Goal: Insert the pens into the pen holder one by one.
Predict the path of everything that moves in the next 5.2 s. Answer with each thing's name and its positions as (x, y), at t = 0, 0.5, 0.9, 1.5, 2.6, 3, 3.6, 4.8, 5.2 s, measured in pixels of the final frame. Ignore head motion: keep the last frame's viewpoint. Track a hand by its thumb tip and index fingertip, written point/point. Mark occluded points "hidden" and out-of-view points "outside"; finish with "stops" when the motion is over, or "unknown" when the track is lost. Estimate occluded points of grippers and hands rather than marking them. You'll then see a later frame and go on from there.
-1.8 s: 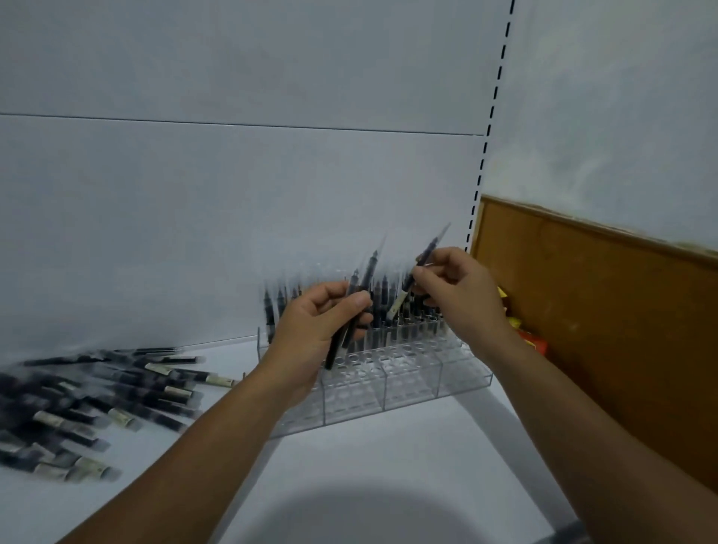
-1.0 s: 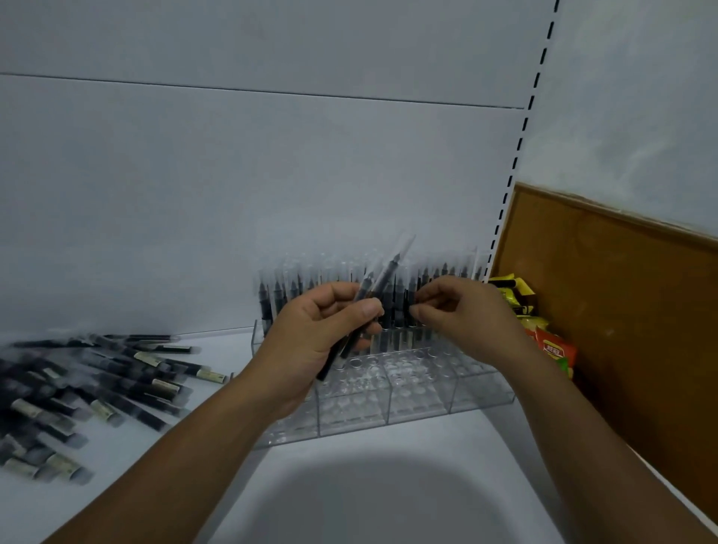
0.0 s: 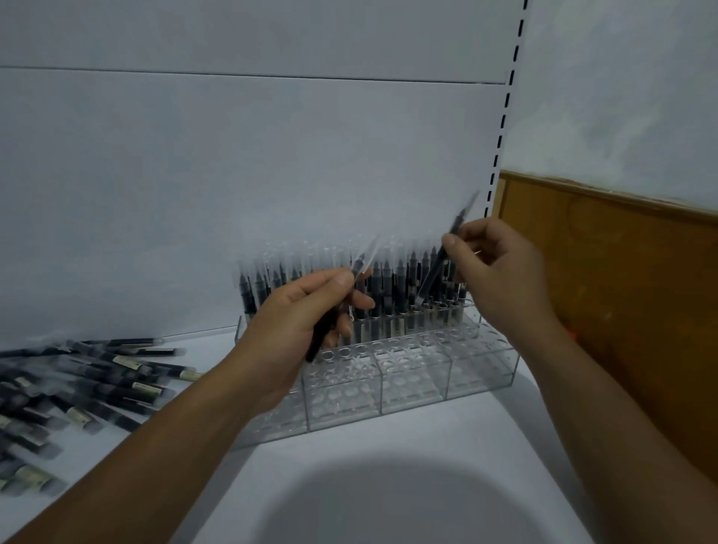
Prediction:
black pen with clear cap: (445, 251) (423, 291) hidden hidden hidden hidden hidden hidden hidden
black pen with clear cap: (342, 301) (359, 299) (367, 297) (454, 260) (443, 289) hidden hidden hidden hidden
left hand: (348, 277)/(368, 275) (365, 299)/(373, 282) (371, 305)/(378, 286) (437, 381)/(422, 312) (428, 390)/(425, 320) (348, 383)/(344, 315) outside/(0, 416) outside outside
right hand: (447, 235)/(450, 240) (420, 276)/(426, 279) (375, 283)/(366, 284) (462, 228)/(463, 226) (426, 272)/(428, 283) (389, 265)/(399, 279) (21, 427)/(48, 422) (49, 449)/(66, 445) (53, 434)/(55, 419)

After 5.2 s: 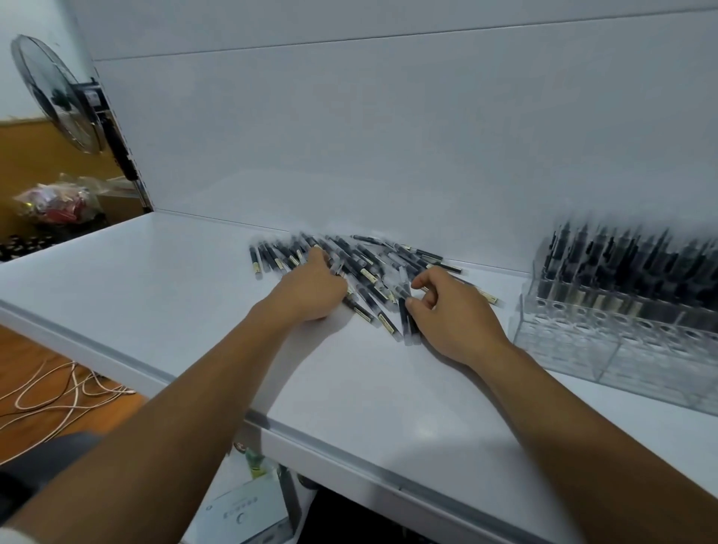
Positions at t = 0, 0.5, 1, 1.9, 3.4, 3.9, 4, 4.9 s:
black pen with clear cap: hidden (412, 307) (412, 305) (545, 250) outside outside outside hidden
black pen with clear cap: hidden hidden (332, 291) (475, 247) outside outside outside outside
black pen with clear cap: hidden hidden (328, 312) (478, 266) outside outside outside outside
left hand: (334, 280)/(328, 260) (363, 296)/(327, 297) (332, 326)/(319, 297) (491, 265)/(496, 249) outside outside outside outside
right hand: (409, 293)/(410, 285) (410, 290)/(411, 272) (413, 282)/(403, 284) (539, 234)/(533, 235) outside outside outside outside

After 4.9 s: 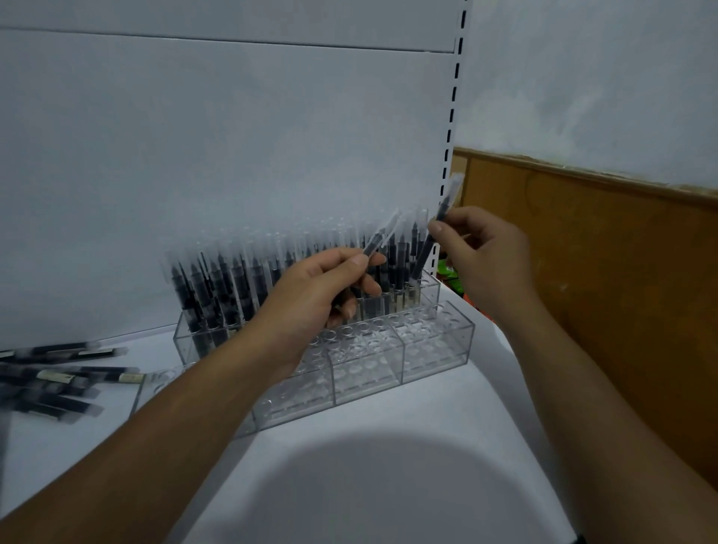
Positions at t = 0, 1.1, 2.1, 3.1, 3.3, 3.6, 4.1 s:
black pen with clear cap: (365, 260) (424, 227) (425, 262) hidden hidden hidden hidden
left hand: (360, 257)/(384, 259) (392, 285)/(398, 269) (428, 349)/(432, 296) (110, 430)/(121, 352) outside outside outside
right hand: (435, 221)/(433, 219) (455, 195)/(438, 202) (416, 247)/(424, 254) (167, 332)/(193, 321) outside outside outside

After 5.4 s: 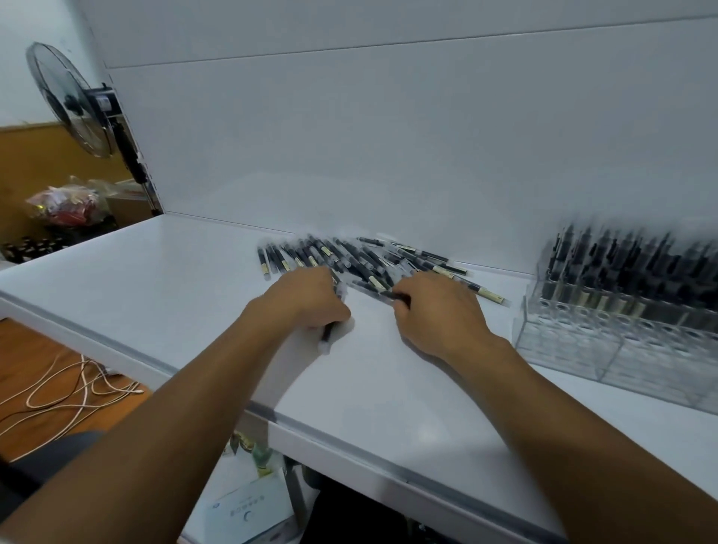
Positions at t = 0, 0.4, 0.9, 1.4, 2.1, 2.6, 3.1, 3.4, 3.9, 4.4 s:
black pen with clear cap: (390, 295) (414, 296) (437, 228) (631, 225) (559, 273) (553, 280) stops
black pen with clear cap: hidden (331, 314) (379, 284) (519, 230) (524, 234) (524, 235) (549, 243) (605, 234) (578, 273) (578, 277)
black pen with clear cap: (332, 316) (317, 318) (363, 297) (504, 232) (512, 232) (511, 232) (533, 247) (538, 256) (531, 247) (546, 261)
left hand: (336, 311)/(331, 298) (328, 315)/(323, 327) (375, 295)/(392, 285) (509, 242)/(518, 220) (518, 247)/(527, 220) (518, 248)/(529, 222) (539, 265)/(554, 233) (549, 269)/(564, 239) (537, 258)/(543, 233) (547, 271)/(557, 247)
right hand: (400, 293)/(398, 301) (417, 291)/(409, 299) (436, 248)/(442, 250) (625, 221)/(613, 236) (543, 281)/(557, 285) (579, 262)/(582, 242) (574, 212)/(555, 216) (614, 213)/(615, 216) (575, 261)/(587, 260) (569, 267)/(582, 261)

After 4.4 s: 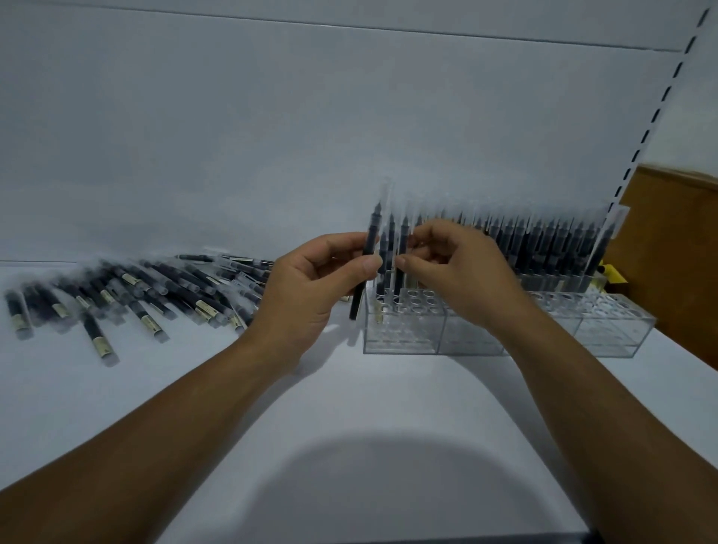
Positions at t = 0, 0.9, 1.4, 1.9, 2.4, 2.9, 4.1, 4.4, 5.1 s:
black pen with clear cap: (369, 252) (398, 259) (446, 230) (411, 270) hidden hidden hidden hidden hidden
black pen with clear cap: hidden hidden hidden hidden hidden hidden (174, 359) (176, 351) (205, 343)
black pen with clear cap: hidden hidden hidden hidden hidden hidden (195, 343) (202, 338) (208, 327)
left hand: (373, 262)/(377, 237) (395, 278)/(381, 256) (399, 307)/(380, 276) (398, 306)/(378, 276) (309, 251)/(301, 241) (190, 331)/(163, 289) (154, 345)/(176, 314) (143, 340)/(172, 317) (173, 338)/(187, 328)
right hand: (394, 255)/(403, 247) (403, 245)/(407, 259) (445, 216)/(451, 221) (404, 255)/(416, 260) (392, 249)/(392, 254) (227, 335)/(256, 329) (235, 318)/(239, 310) (235, 316)/(238, 308) (236, 305)/(239, 298)

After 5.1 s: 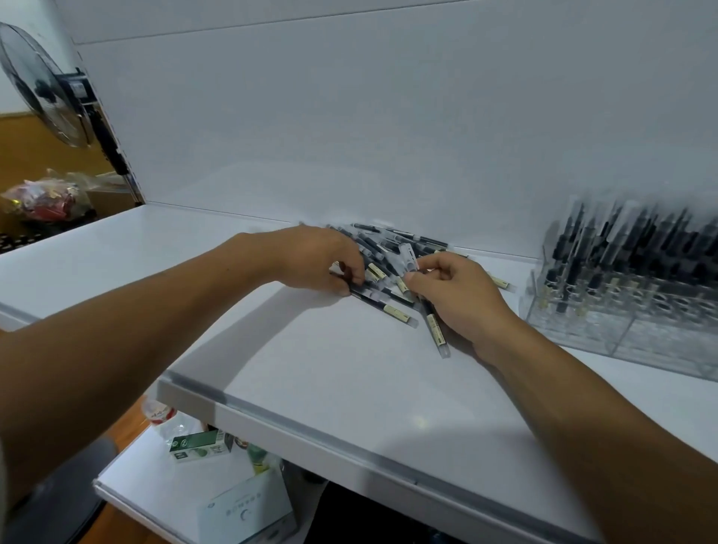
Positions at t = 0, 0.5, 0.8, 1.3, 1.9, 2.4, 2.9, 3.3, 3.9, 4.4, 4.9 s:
black pen with clear cap: (426, 303) (442, 285) (555, 216) (685, 215) (647, 240) hidden hidden hidden hidden hidden hidden
black pen with clear cap: (372, 299) (386, 294) (430, 242) (603, 188) (607, 221) (619, 225) (638, 250) outside (703, 223) (647, 277) hidden
black pen with clear cap: (376, 287) (390, 261) (401, 241) (558, 244) (561, 289) (564, 288) (562, 282) (573, 282) (596, 277) (598, 275) (585, 244)
left hand: (350, 290)/(361, 284) (367, 285)/(377, 279) (415, 251)/(416, 244) (580, 226)/(583, 218) (586, 260)/(590, 250) (595, 268)/(600, 260) (579, 247)/(596, 244) (594, 245)/(607, 239) (580, 261)/(575, 249) (579, 258)/(572, 246) (562, 244)/(549, 230)
right hand: (405, 272)/(408, 267) (426, 253)/(426, 246) (549, 176)/(561, 169) (704, 171)/(711, 177) (646, 217)/(659, 224) (688, 221)/(696, 209) (665, 237)/(665, 212) outside (668, 243)/(677, 241) (637, 267)/(649, 289) (713, 247)/(689, 221)

